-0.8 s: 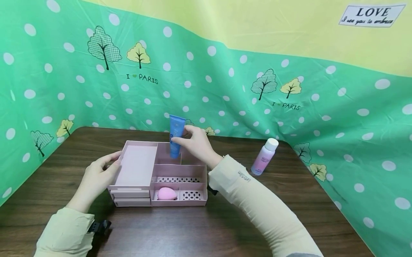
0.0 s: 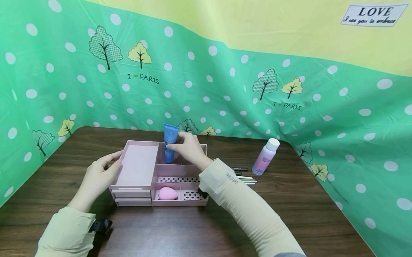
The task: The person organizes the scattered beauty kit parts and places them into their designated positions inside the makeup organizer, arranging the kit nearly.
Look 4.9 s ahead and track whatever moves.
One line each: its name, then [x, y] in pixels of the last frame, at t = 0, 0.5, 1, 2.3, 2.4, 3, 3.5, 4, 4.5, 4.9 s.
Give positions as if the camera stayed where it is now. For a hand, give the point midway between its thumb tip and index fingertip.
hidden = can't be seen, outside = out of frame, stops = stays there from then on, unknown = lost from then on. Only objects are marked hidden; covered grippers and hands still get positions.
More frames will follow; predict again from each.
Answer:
blue cosmetic tube: [171, 143] [170, 147] [168, 150] stops
right hand: [174, 145] [175, 148] [174, 146] [190, 137] [192, 137] [210, 139] [225, 143] [239, 144] [251, 145] [262, 143]

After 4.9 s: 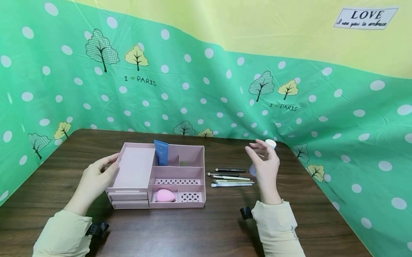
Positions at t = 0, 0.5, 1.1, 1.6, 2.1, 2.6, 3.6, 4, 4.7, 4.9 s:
pink spray bottle with white cap: [266, 151] [266, 151] [261, 158] [262, 157] [262, 157] [262, 157] [264, 157] [265, 155] [266, 150] [266, 149]
right hand: [258, 143] [268, 145] [275, 149] [276, 153] [273, 155] [272, 154] [274, 155] [275, 152] [276, 147] [275, 147]

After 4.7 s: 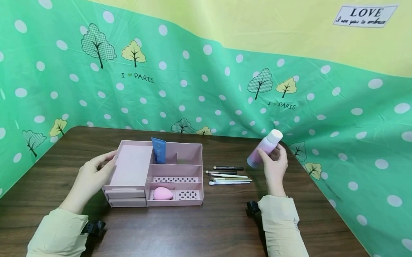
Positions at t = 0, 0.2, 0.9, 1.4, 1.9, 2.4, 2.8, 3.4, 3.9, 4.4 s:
pink spray bottle with white cap: [265, 148] [264, 147] [262, 144] [257, 142] [243, 142] [231, 138] [222, 135] [208, 133] [199, 133] [194, 139]
right hand: [274, 146] [273, 145] [272, 141] [266, 140] [252, 139] [240, 134] [229, 130] [214, 129] [205, 129] [200, 136]

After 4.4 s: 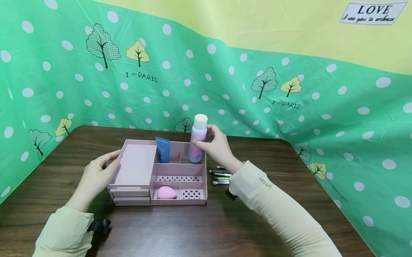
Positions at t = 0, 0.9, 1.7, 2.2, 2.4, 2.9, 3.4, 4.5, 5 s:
pink spray bottle with white cap: [198, 138] [195, 144] [191, 148] stops
right hand: [204, 135] [200, 141] [197, 146] [196, 151] [197, 151] [201, 147] [214, 146] [236, 165] [240, 174]

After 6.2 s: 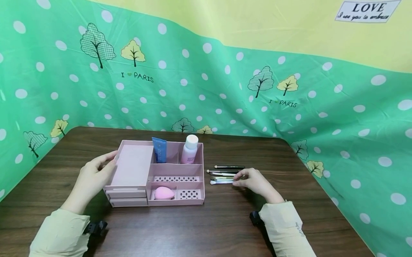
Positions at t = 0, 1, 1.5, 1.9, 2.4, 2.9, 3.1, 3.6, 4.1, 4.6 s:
pale blue-white makeup brush: [230, 182] [231, 187] [232, 189] [232, 188] [232, 187] [232, 184] [231, 181] [224, 176] [207, 171] [185, 166]
right hand: [240, 183] [240, 188] [240, 192] [240, 191] [240, 189] [240, 186] [239, 184] [230, 178] [212, 173] [190, 166]

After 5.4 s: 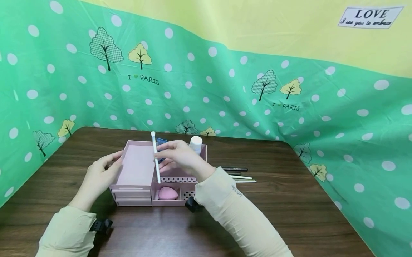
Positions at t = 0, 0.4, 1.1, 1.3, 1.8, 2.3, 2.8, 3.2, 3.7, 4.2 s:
pale blue-white makeup brush: [156, 158] [145, 159] [138, 161] [136, 163] stops
right hand: [159, 154] [148, 155] [141, 158] [141, 159] [141, 157] [150, 153] [173, 152] [196, 151] [217, 154] [226, 157]

